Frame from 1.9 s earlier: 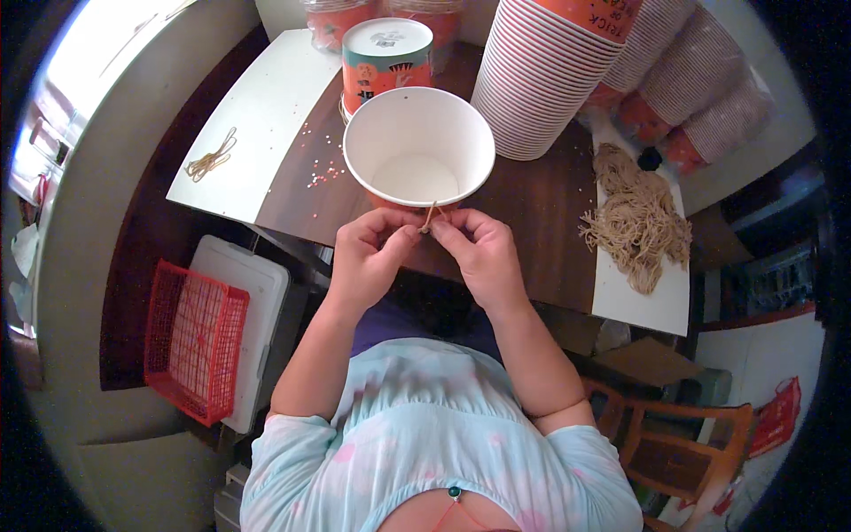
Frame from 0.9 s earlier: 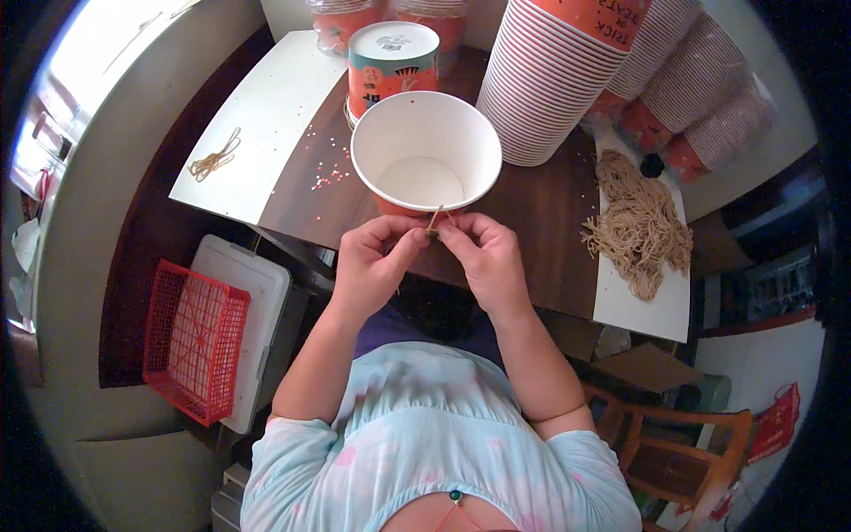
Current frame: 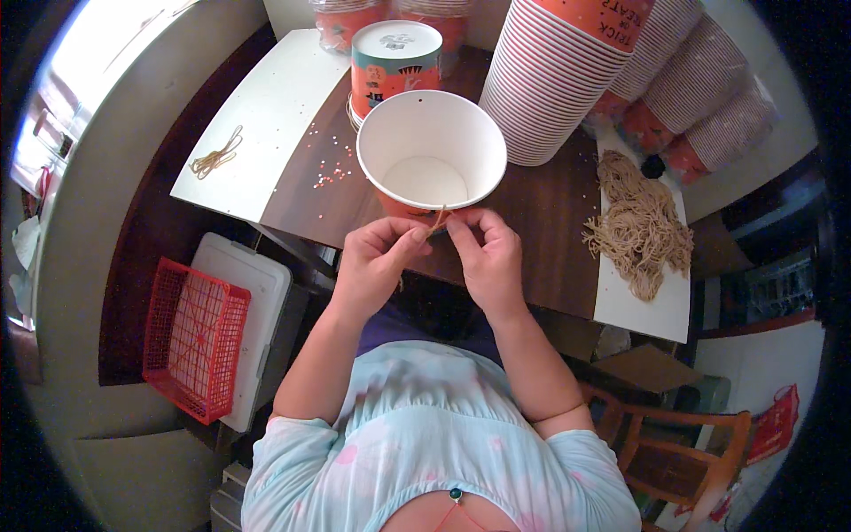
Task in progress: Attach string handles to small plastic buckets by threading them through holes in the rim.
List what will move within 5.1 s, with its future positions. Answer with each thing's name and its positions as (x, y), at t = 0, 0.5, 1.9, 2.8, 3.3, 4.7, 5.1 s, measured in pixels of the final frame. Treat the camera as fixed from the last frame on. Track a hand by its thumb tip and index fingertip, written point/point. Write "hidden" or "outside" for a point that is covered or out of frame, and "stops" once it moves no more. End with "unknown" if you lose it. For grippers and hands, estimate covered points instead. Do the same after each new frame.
orange Halloween bucket with white interior: (431, 157) (432, 158) (432, 156) (500, 183) (498, 175) stops
piece of tan twine: (435, 223) (435, 228) (456, 260) (445, 291) (506, 274) (508, 257) (507, 259)
left hand: (419, 229)/(425, 232) (417, 242)/(421, 244) (448, 299)/(450, 298) (345, 337)/(349, 343) (446, 311)/(445, 324) (439, 271)/(451, 272) (448, 287)/(453, 308)
right hand: (451, 219)/(453, 221) (456, 238)/(469, 221) (457, 214)/(457, 205) (546, 243)/(552, 237) (432, 330)/(431, 277) (463, 293)/(466, 283) (464, 293)/(468, 286)

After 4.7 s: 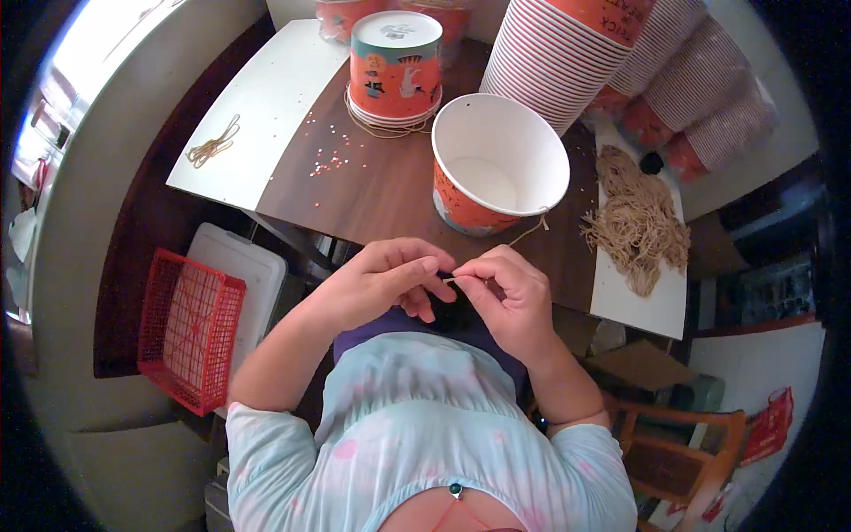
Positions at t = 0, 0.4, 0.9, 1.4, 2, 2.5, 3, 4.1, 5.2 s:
orange Halloween bucket with white interior: (497, 165) (497, 165) (497, 165) (497, 165) (497, 165) (497, 165) (497, 165) (499, 176) (503, 184)
piece of tan twine: (505, 246) (505, 248) (502, 259) (504, 262) (507, 256) (510, 259) (511, 257) (566, 253) (546, 245)
left hand: (436, 259)/(448, 261) (445, 275)/(450, 297) (442, 302)/(439, 308) (438, 308)/(435, 309) (451, 301)/(446, 298) (441, 304)/(438, 304) (439, 300)/(435, 296) (446, 128)/(447, 132) (444, 126)/(452, 134)
right hand: (459, 282)/(463, 272) (461, 282)/(465, 275) (458, 305)/(463, 296) (457, 309)/(464, 300) (467, 300)/(473, 292) (462, 307)/(464, 298) (461, 301)/(464, 294) (548, 175)/(547, 175) (471, 134)/(471, 143)

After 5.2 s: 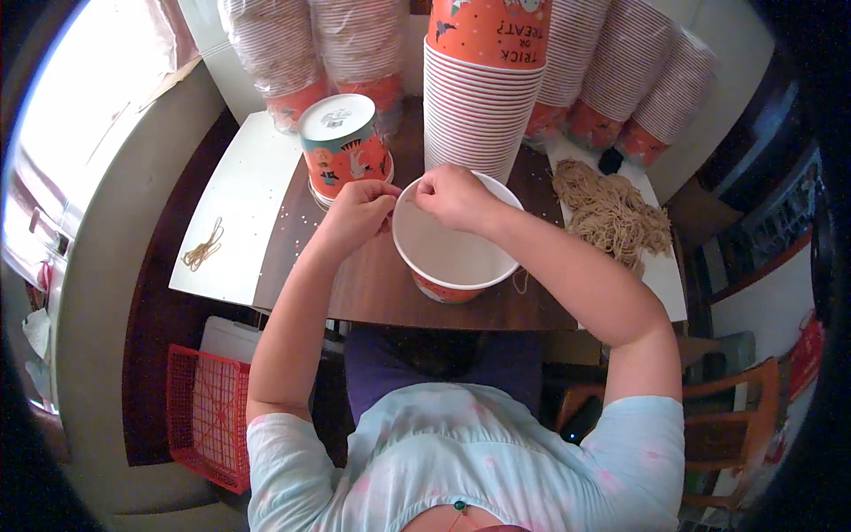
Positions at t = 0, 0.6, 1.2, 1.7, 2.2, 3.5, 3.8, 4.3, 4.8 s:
orange Halloween bucket with white interior: (456, 239) (464, 219) (459, 221) (457, 235) (449, 242) (453, 240) (422, 232) (392, 229) (390, 231)
piece of tan twine: (516, 279) (458, 210) (449, 260) (435, 271) (425, 269) (462, 256) (416, 282) (398, 260) (398, 252)
left hand: (394, 199)/(404, 203) (399, 219)/(397, 222) (397, 268)/(405, 270) (424, 285)/(427, 271) (414, 286)/(410, 283) (413, 303)/(409, 300) (410, 301)/(408, 295) (399, 299)/(396, 297) (400, 298)/(399, 295)
right hand: (422, 198)/(425, 206) (413, 208)/(417, 209) (473, 277)/(467, 255) (443, 277)/(441, 267) (451, 259)/(448, 247) (436, 312)/(444, 315) (427, 303)/(430, 295) (414, 293)/(400, 290) (422, 287)/(413, 288)

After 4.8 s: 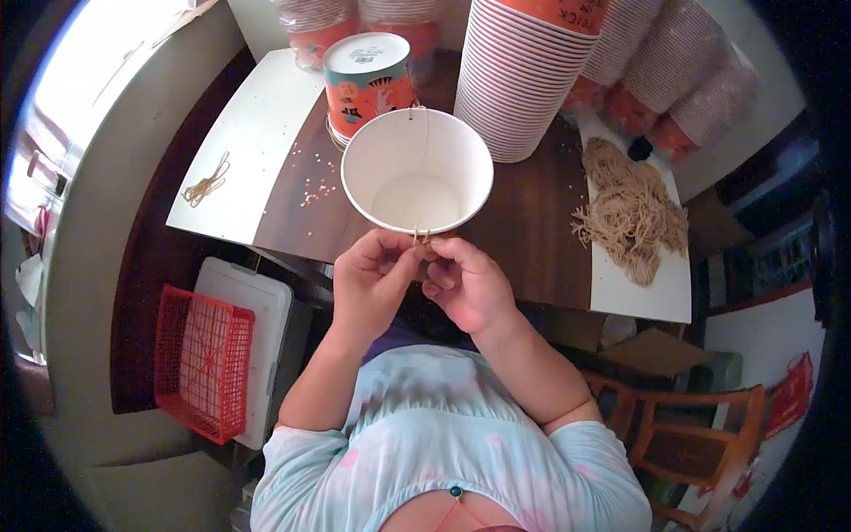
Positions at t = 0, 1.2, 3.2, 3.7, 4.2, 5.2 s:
orange Halloween bucket with white interior: (416, 174) (418, 176) (404, 172) (416, 167) (418, 169) (447, 168)
piece of tan twine: (420, 199) (425, 191) (412, 195) (422, 200) (423, 178) (443, 177)
left hand: (417, 249)/(416, 246) (419, 255)/(420, 240) (404, 246)/(405, 241) (408, 239)/(408, 231) (426, 229)/(418, 215) (437, 196)/(437, 190)
right hand: (441, 240)/(431, 241) (440, 241)/(427, 243) (430, 234)/(434, 233) (435, 231)/(434, 229) (434, 236)/(442, 239) (442, 219)/(458, 210)

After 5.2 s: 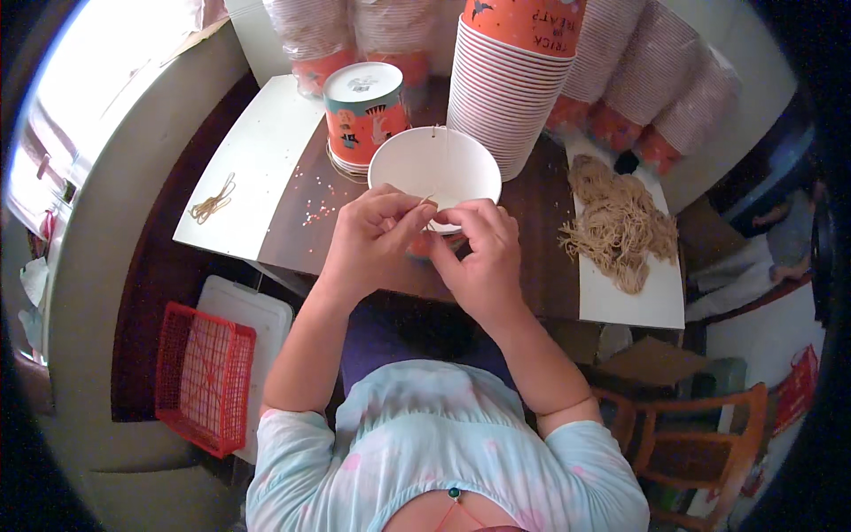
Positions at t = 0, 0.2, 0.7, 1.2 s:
piece of tan twine: (429, 197) (430, 200) (424, 199) (412, 210)
left hand: (424, 214)/(425, 209) (427, 215)/(428, 212) (423, 214)/(427, 216) (406, 201)/(420, 203)
right hand: (430, 235)/(444, 226) (425, 231)/(439, 222) (429, 244)/(438, 239) (430, 251)/(437, 249)

